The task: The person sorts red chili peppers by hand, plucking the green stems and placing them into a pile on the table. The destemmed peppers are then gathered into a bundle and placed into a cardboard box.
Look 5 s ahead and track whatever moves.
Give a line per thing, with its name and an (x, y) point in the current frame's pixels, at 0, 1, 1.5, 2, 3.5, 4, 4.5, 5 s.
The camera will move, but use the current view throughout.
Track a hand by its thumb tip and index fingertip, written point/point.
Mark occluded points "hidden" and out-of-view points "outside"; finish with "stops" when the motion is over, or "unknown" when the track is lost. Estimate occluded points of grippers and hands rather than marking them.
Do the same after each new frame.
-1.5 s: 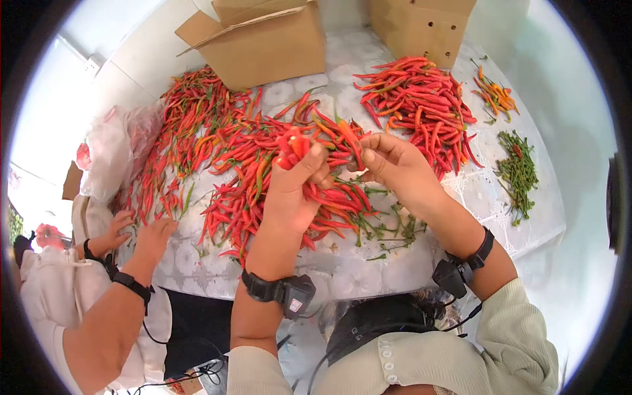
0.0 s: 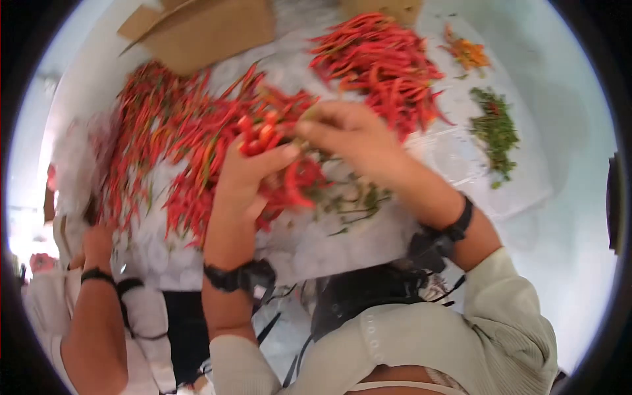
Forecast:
bunch of red chili peppers: (259, 133) (258, 133) (213, 130) (215, 127) (230, 131) stops
red chili pepper: (293, 186) (287, 180) (238, 176) (246, 162) hidden hidden hidden hidden
red chili pepper: hidden hidden hidden (294, 122) (283, 128) (287, 120) (289, 122) (296, 120)
left hand: (291, 152)/(283, 134) (284, 136)/(276, 133) (230, 122)/(236, 124) (230, 116)/(242, 124) (267, 129)/(251, 129) (262, 132)/(251, 123) (266, 134)/(249, 120) (256, 126)/(251, 120)
right hand: (300, 129)/(297, 139) (305, 148)/(300, 136) (372, 59)/(379, 49) (312, 127)/(311, 112) (294, 137)/(290, 117) (306, 114)/(300, 106) (306, 119)/(300, 99) (314, 103)/(307, 99)

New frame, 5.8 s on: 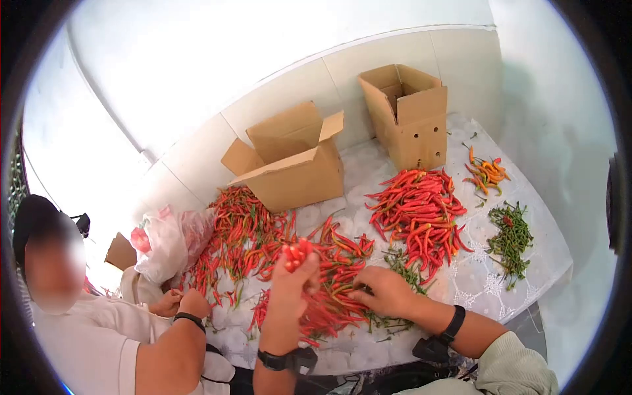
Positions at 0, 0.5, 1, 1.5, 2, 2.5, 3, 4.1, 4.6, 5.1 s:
bunch of red chili peppers: (295, 254) (239, 85) hidden hidden hidden hidden hidden hidden hidden hidden
orange-red chili pepper: hidden hidden hidden hidden (343, 265) (340, 292) (341, 307) (345, 277) (317, 269) (332, 270)
left hand: (312, 257)/(308, 252) (252, 69)/(234, 66) (281, 168)/(267, 159) (313, 258)/(313, 253) (335, 271)/(335, 270) (332, 274)/(335, 268) (351, 285)/(353, 282) (342, 279)/(347, 276) (322, 270)/(326, 271) (338, 271)/(344, 271)
right hand: (354, 298)/(360, 287) (362, 307)/(361, 295) (364, 306)/(361, 291) (363, 277)/(363, 272) (360, 273)/(362, 264) (352, 289)/(354, 282) (357, 281)/(361, 277) (379, 251)/(376, 255) (374, 291)/(373, 283) (360, 281)/(365, 278)

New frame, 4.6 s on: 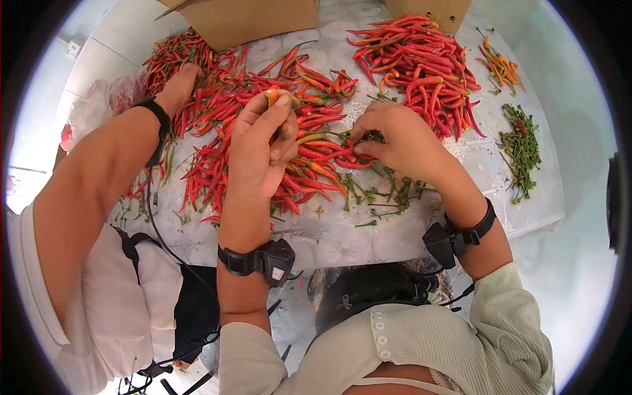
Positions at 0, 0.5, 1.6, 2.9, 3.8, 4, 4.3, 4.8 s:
orange-red chili pepper: (273, 98) (300, 103) (322, 117) (302, 111) (318, 126) (317, 127) (317, 128) (310, 125)
red chili pepper: (336, 155) (321, 144) hidden (331, 120) (339, 132) (341, 135) (341, 138) (323, 149)
left hand: (282, 99)/(289, 101) (309, 103)/(320, 106) (329, 127)/(335, 123) (319, 114)/(325, 105) (335, 135)/(337, 123) (330, 139)/(334, 124) (336, 138)/(338, 129) (323, 133)/(334, 128)
right hand: (362, 148)/(361, 136) (347, 125)/(353, 123) (356, 103)/(350, 124) (335, 139)/(348, 127) (347, 121)/(344, 129) (350, 119)/(343, 130) (351, 117)/(341, 133) (350, 119)/(340, 136)

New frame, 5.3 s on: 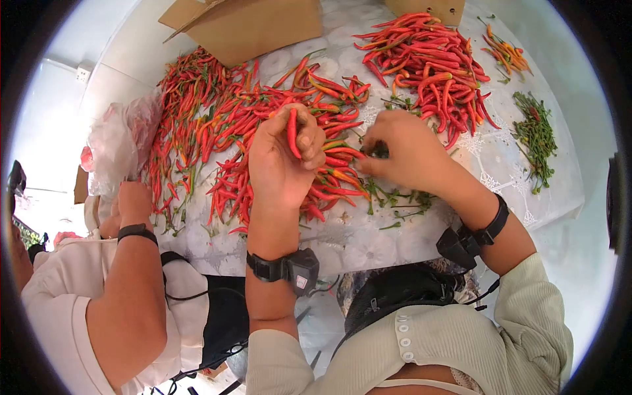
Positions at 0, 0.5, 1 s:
orange-red chili pepper: (298, 124) (271, 115) (320, 123)
red chili pepper: (292, 133) (290, 138) (320, 169)
red chili pepper: (343, 151) (344, 119) (344, 127)
left hand: (282, 111)/(300, 114) (285, 111)/(295, 110) (337, 126)/(342, 126)
right hand: (371, 163)/(378, 150) (371, 128)/(373, 116) (360, 139)/(367, 119)

